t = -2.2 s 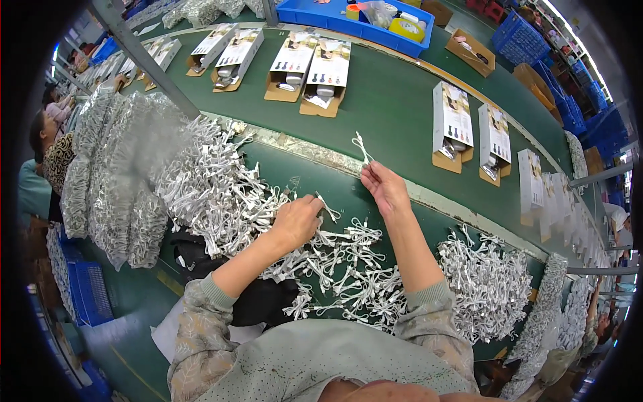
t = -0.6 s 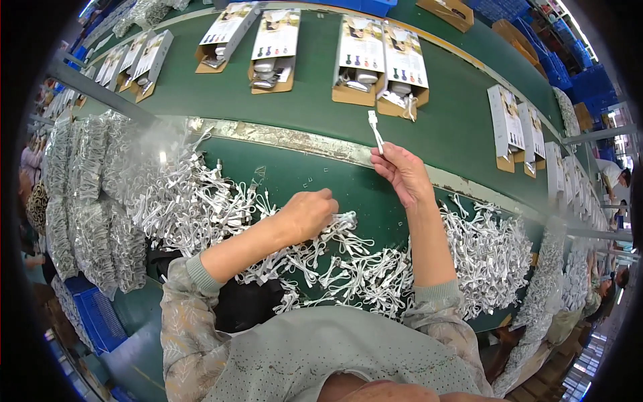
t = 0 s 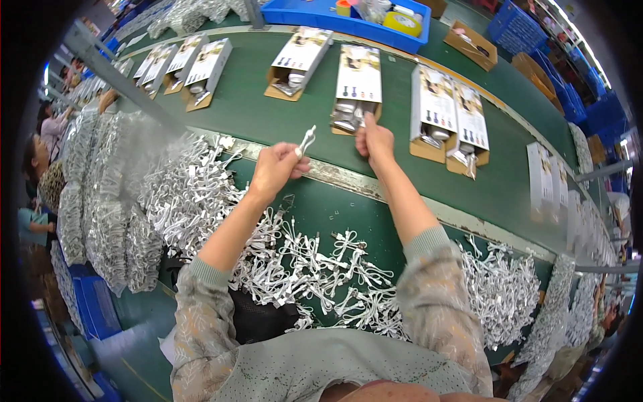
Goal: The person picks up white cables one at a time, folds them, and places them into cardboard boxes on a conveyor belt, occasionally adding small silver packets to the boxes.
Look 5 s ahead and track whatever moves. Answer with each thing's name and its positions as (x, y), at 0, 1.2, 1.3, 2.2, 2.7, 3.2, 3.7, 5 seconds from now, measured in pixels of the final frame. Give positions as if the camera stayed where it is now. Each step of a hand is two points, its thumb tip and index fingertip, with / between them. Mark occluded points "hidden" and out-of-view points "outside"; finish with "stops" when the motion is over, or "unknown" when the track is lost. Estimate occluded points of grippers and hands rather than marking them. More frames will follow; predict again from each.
white folded cable: hidden (324, 225) (322, 223) (295, 187) (301, 88) hidden hidden hidden
white folded cable: hidden (370, 230) (381, 223) (340, 118) hidden hidden hidden hidden
white folded cable: hidden (360, 225) (369, 221) (376, 209) (376, 209) (381, 210) (351, 198) hidden
white folded cable: hidden hidden hidden hidden (382, 213) (383, 219) (356, 210) hidden
left hand: (300, 149)/(303, 152) (319, 232)/(319, 225) (318, 229)/(315, 224) (296, 184)/(288, 188) (299, 92)/(293, 83) (367, 217)/(366, 205) (337, 198)/(339, 205) (360, 278)/(381, 230)
right hand: (366, 115)/(359, 133) (374, 240)/(377, 235) (382, 230)/(382, 238) (348, 118)/(335, 127) (394, 225)/(402, 213) (392, 228)/(398, 226) (375, 216)/(378, 212) (390, 299)/(400, 265)

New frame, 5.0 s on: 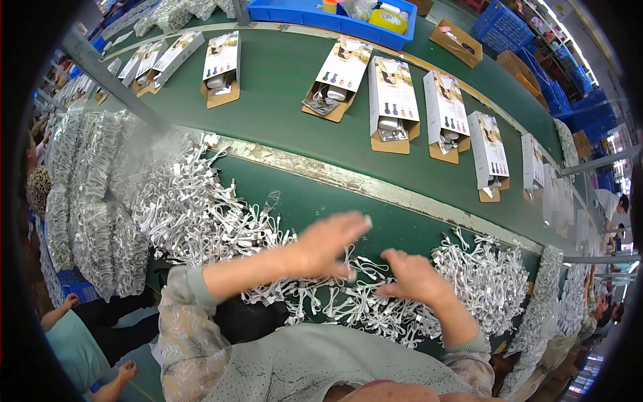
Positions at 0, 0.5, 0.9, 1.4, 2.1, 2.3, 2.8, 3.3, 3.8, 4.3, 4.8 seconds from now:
white folded cable: hidden (370, 241) (376, 212) (350, 144) hidden hidden hidden hidden hidden hidden hidden
white folded cable: hidden (330, 225) (307, 206) (330, 212) (309, 197) (291, 140) (278, 85) hidden hidden hidden hidden
white folded cable: hidden hidden (346, 221) (346, 221) (346, 221) (349, 228) (342, 206) (305, 114) hidden hidden hidden
white folded cable: hidden (324, 211) (324, 211) (324, 211) (324, 211) (324, 211) (324, 211) (324, 211) (324, 211) (313, 143) (302, 107)
left hand: (347, 272)/(366, 223) (321, 228)/(321, 222) (302, 200)/(302, 186) (320, 221)/(324, 204) (305, 203)/(303, 202) (284, 154)/(283, 156) (280, 94)/(278, 84) (288, 161)/(286, 157) (290, 160)/(286, 157) (293, 158)/(288, 156) (297, 162)/(292, 161)
right hand: (379, 292)/(387, 258) (385, 238)/(382, 228) (392, 225)/(389, 219) (356, 159)/(354, 160) (345, 178)/(344, 175) (364, 228)/(362, 220) (355, 217)/(352, 216) (307, 128)/(302, 130) (312, 152)/(310, 149) (329, 153)/(328, 158) (303, 112)/(305, 112)

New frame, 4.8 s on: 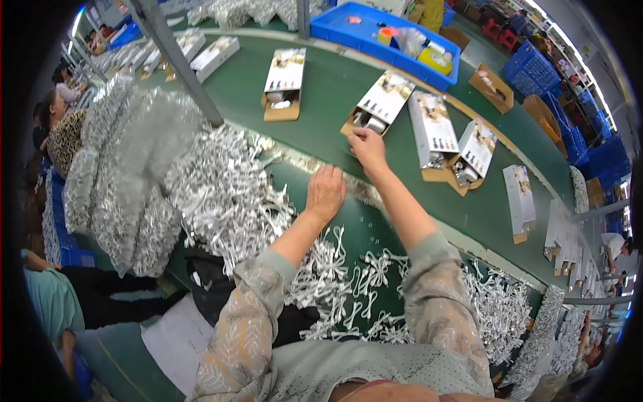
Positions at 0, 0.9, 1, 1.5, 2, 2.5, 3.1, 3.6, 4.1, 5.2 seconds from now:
white folded cable: hidden (367, 237) (373, 233) (368, 145) (394, 152) hidden hidden hidden hidden hidden
white folded cable: hidden hidden (378, 264) (366, 169) (391, 200) (325, 149) (304, 125) (353, 134) (404, 139) hidden
white folded cable: hidden (335, 220) (335, 220) (335, 220) (335, 220) (335, 220) (335, 220) (335, 220) (335, 220) (414, 145)
left hand: (341, 180)/(337, 178) (330, 178)/(327, 178) (329, 182)/(326, 180) (322, 185)/(318, 182) (320, 182)/(316, 179) (324, 182)/(321, 178) (325, 184)/(320, 181) (326, 183)/(323, 180) (333, 181)/(330, 179) (333, 182)/(329, 180)
right hand: (351, 134)/(353, 134) (381, 253)/(384, 249) (381, 248)/(381, 248) (370, 152)/(367, 154) (394, 189)/(387, 189) (329, 147)/(323, 143) (309, 114)/(308, 116) (336, 138)/(333, 141) (396, 144)/(397, 138) (413, 142)/(420, 142)

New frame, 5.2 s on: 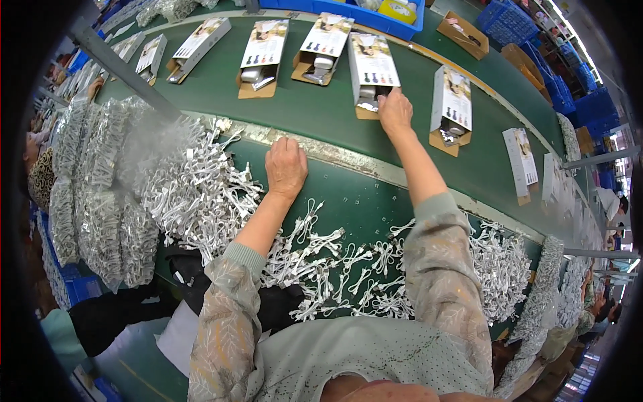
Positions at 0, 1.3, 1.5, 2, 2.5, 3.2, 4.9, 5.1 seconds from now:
white folded cable: hidden (318, 147) (318, 147) (406, 128) hidden hidden hidden hidden
white folded cable: hidden (397, 227) (397, 227) (397, 227) (397, 227) (373, 99) hidden hidden
white folded cable: hidden (331, 231) (331, 231) (331, 231) (331, 231) (331, 231) (414, 128) (425, 130)
white folded cable: hidden (328, 224) (328, 224) (328, 224) (328, 224) (328, 224) (436, 125) (447, 124)
right hand: (381, 96)/(389, 96) (379, 100)/(383, 94) (341, 132)/(343, 124) (410, 137)/(414, 137) (415, 191)/(411, 185) (378, 108)/(380, 108) (438, 132)/(431, 130) (446, 131)/(441, 127)

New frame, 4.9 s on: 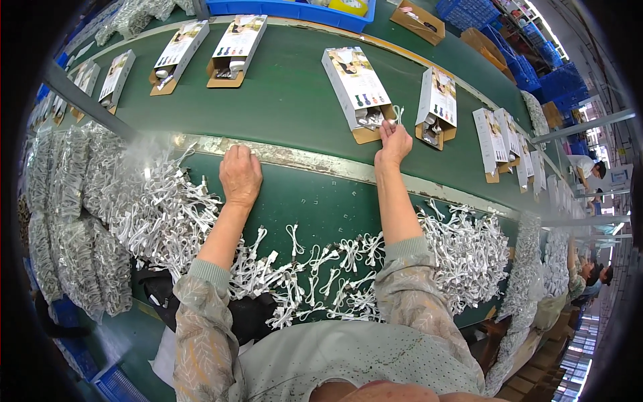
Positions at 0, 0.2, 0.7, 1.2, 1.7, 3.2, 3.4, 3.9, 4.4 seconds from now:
white folded cable: (397, 116) (408, 114) (355, 114) (310, 73) hidden hidden hidden hidden hidden
white folded cable: hidden hidden hidden hidden hidden (320, 195) (333, 185) (318, 117) hidden
left hand: (253, 156)/(248, 154) (254, 155)/(249, 154) (254, 155)/(249, 154) (259, 155)/(255, 154) (255, 155)/(251, 153) (250, 166)/(239, 158) (257, 217)/(240, 195) (278, 219)/(282, 207) (265, 204)/(267, 194)
right hand: (399, 123)/(392, 122) (407, 121)/(402, 117) (365, 123)/(362, 126) (317, 72)/(306, 81) (309, 228)/(303, 223) (326, 205)/(327, 203) (337, 185)/(333, 185) (333, 118)/(335, 112) (306, 242)/(304, 236)

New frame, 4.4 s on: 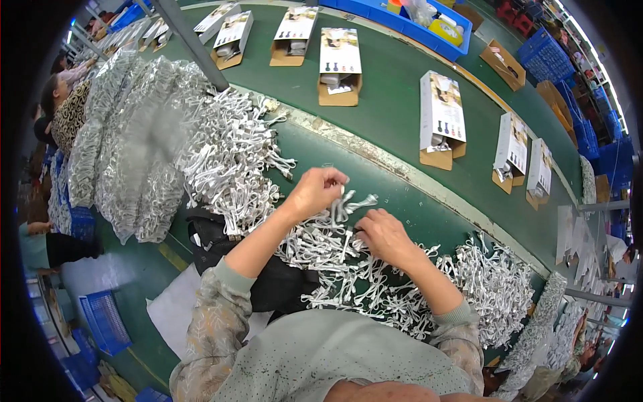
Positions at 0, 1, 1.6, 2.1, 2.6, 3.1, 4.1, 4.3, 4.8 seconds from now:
white folded cable: (355, 237) (415, 120) hidden hidden hidden hidden hidden hidden hidden
white folded cable: hidden (316, 184) (312, 184) (344, 144) hidden hidden hidden hidden hidden
white folded cable: hidden (328, 132) (333, 131) (424, 106) hidden hidden hidden hidden hidden
white folded cable: hidden hidden hidden hidden hidden hidden (344, 218) (349, 203) (349, 203)
white printed cardboard box: (442, 117) (415, 90) (545, 195) stops
left hand: (337, 188)/(341, 180) (304, 195)/(301, 188) (306, 197)/(301, 191) (339, 154)/(333, 153) (350, 134)/(359, 124) (310, 173)/(304, 172) (328, 203)/(339, 197) (321, 185)/(318, 181) (331, 202)/(328, 198)
right hand: (363, 234)/(362, 229) (408, 126)/(420, 123) (347, 135)/(354, 131) (415, 107)/(424, 105) (375, 187)/(376, 186) (381, 174)/(382, 174) (378, 172)/(380, 171) (379, 178)/(381, 176) (372, 189)/(368, 176)

